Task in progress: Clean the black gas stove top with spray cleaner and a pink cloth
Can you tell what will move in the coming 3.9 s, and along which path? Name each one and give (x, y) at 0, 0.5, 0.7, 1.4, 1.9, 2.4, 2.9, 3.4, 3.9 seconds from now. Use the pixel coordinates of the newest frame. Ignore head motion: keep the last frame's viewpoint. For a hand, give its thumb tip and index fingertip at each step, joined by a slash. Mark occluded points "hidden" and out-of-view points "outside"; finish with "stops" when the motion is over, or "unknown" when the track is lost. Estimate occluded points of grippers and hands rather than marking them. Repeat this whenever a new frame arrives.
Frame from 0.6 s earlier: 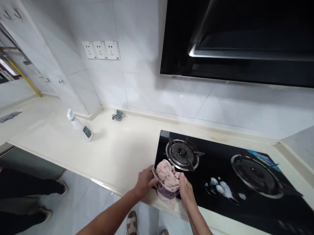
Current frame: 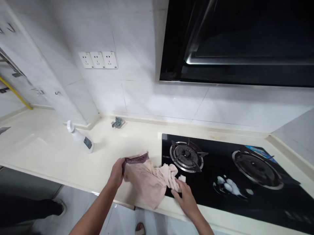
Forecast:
pink cloth with purple patch: (150, 179) (146, 178) (148, 176) (154, 168) (153, 166) (175, 185) (163, 174) (160, 150) (159, 164)
left hand: (126, 159)/(129, 162) (108, 162)/(107, 160) (136, 176)/(135, 162) (153, 152)/(158, 158) (130, 146)/(133, 144) (148, 166)/(146, 163) (122, 174)/(123, 169) stops
right hand: (174, 188)/(175, 179) (192, 172)/(189, 172) (184, 159)/(178, 159) (163, 170)/(159, 167) (180, 170)/(178, 159) (187, 179)/(189, 173) (150, 164)/(150, 159) (158, 135)/(162, 132) (154, 158)/(156, 150)

